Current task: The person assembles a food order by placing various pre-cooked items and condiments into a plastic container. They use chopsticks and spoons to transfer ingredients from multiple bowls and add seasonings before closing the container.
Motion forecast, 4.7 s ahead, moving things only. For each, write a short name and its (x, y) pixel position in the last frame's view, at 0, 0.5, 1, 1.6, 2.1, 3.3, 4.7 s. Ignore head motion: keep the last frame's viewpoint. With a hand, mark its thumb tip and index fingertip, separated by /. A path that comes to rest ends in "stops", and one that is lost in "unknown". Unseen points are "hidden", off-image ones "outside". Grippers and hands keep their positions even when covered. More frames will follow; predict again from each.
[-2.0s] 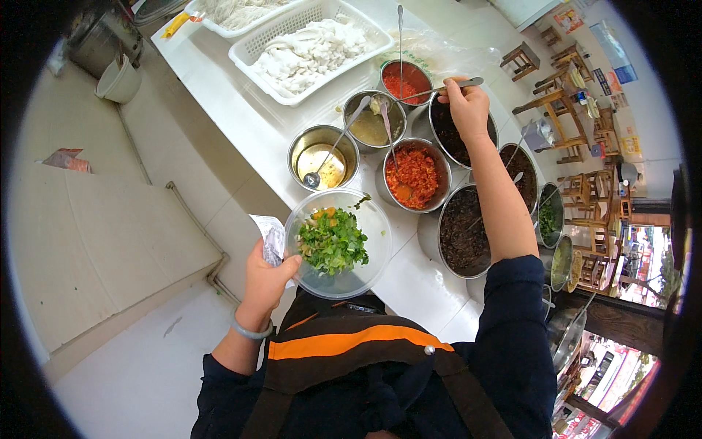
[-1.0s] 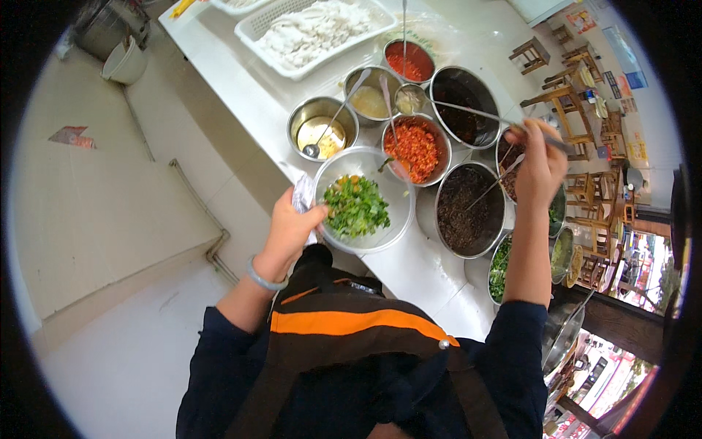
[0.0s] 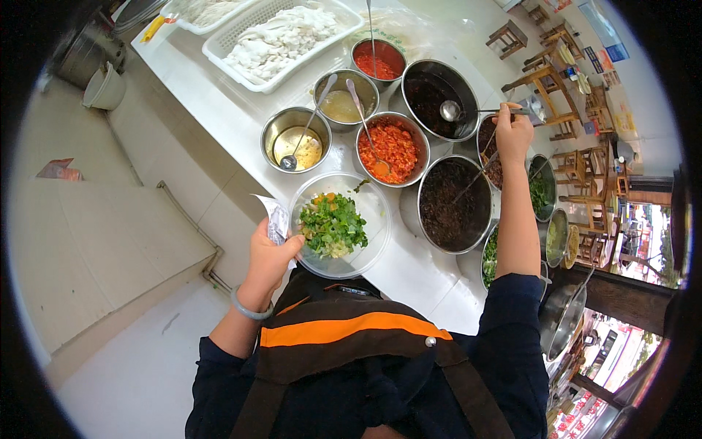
clear plastic bowl of chopped greens: (340, 225) (319, 226) (295, 227) (285, 223) (301, 225) (325, 211) (327, 215)
white paper order slip: (275, 218) (257, 225) (239, 235) (233, 232) (254, 227) (274, 211) (260, 143)
long-handled steel ladle: (485, 111) (468, 110) (450, 94) stops
small long-handled steel oil ladle: (310, 120) (310, 120) (305, 125) (315, 133) (317, 140) (363, 157) (335, 140)
left hand: (302, 237)/(291, 226) (284, 242)/(274, 229) (264, 248)/(255, 238) (257, 242)/(249, 234) (274, 241)/(265, 240) (295, 220)/(287, 214) (273, 149)/(263, 149)
right hand: (504, 105)/(502, 108) (470, 109)/(478, 117) (330, 90)/(330, 82) (335, 120)/(331, 120) (338, 119)/(335, 128) (413, 168)/(399, 162) (370, 124)/(363, 129)

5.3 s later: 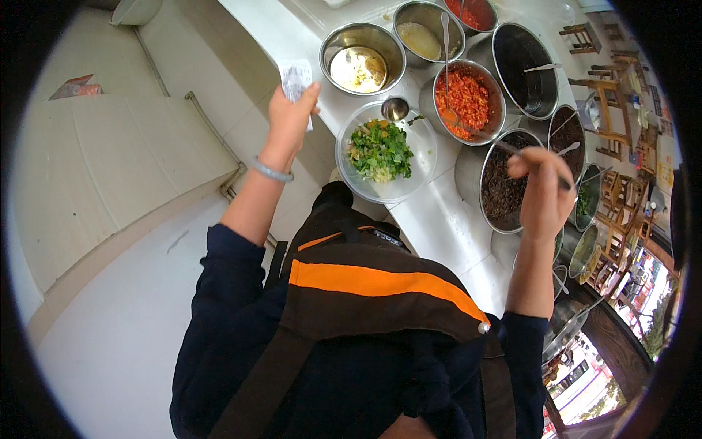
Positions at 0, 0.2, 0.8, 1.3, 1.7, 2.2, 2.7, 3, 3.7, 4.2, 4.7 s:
clear plastic bowl of chopped greens: (386, 151) (387, 151) (390, 154) (393, 155) (392, 154) (390, 154) (386, 159) (385, 155) (388, 146) (394, 140) (394, 139)
white paper order slip: (296, 85) (318, 132) (324, 145) (328, 146) (327, 141) (325, 140) (323, 139) (322, 139) (323, 138) (330, 133) (330, 131)
small long-handled steel oil ladle: (477, 133) (438, 167) (434, 205) (427, 208) (445, 197) (445, 187) (432, 211) (443, 200) (477, 176) (466, 157) (449, 173)
left hand: (320, 86)/(311, 88) (341, 147)/(332, 139) (350, 159)/(343, 147) (354, 160)/(345, 148) (353, 156)/(344, 145) (351, 159)/(342, 147) (346, 155)/(338, 140) (346, 155)/(338, 142) (348, 152)/(341, 141) (355, 148)/(348, 136) (356, 147)/(349, 137)
right hand: (537, 162)/(521, 150) (469, 209)/(464, 198) (451, 232)/(447, 223) (445, 236)/(439, 228) (483, 207)/(470, 205) (475, 204)/(467, 199) (457, 233)/(450, 227) (487, 213)/(475, 209) (541, 189)/(524, 182) (521, 157)/(505, 155) (489, 201)/(481, 194)

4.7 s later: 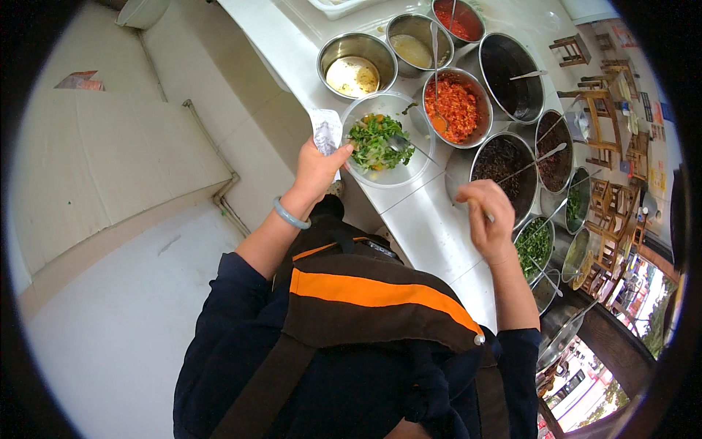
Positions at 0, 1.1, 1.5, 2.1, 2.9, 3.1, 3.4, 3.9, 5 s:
clear plastic bowl of chopped greens: (386, 139) (386, 145) (400, 201) (475, 384) (506, 333) (495, 315) (496, 314) (496, 314) hidden
white paper order slip: (326, 132) (325, 129) (341, 154) (485, 354) (517, 295) (490, 282) (495, 276) (480, 398) outside
small long-handled steel oil ladle: (439, 167) (391, 73) (391, 73) hidden hidden hidden hidden hidden hidden
left hand: (350, 147)/(343, 138) (347, 151)/(342, 143) (353, 187)/(353, 173) (471, 367)/(474, 361) (498, 312)/(500, 307) (482, 294)/(480, 289) (496, 280)/(484, 278) (474, 402)/(474, 399) outside
right hand: (479, 193)/(471, 187) (450, 108)/(456, 101) (453, 266)/(446, 259) (428, 395)/(422, 389) (434, 383)/(429, 379) (441, 382)/(436, 377) (437, 398)/(432, 394) (428, 423)/(425, 419) (418, 438)/(414, 434)

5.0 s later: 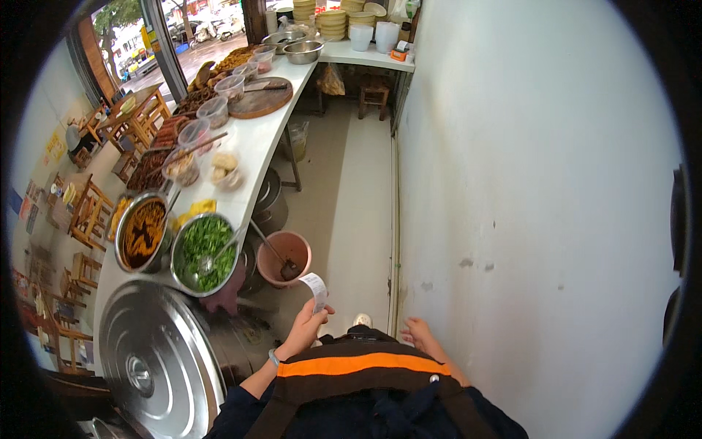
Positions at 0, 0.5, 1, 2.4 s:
white paper order slip: (315, 290) (292, 186) (356, 101) (400, 58)
left hand: (324, 313)/(328, 299) (307, 190)/(303, 187) (358, 105)/(361, 107) (393, 58)/(393, 59)
right hand: (406, 319)/(408, 317) (379, 171)/(375, 177) (402, 146)/(404, 149) (409, 46)/(406, 51)

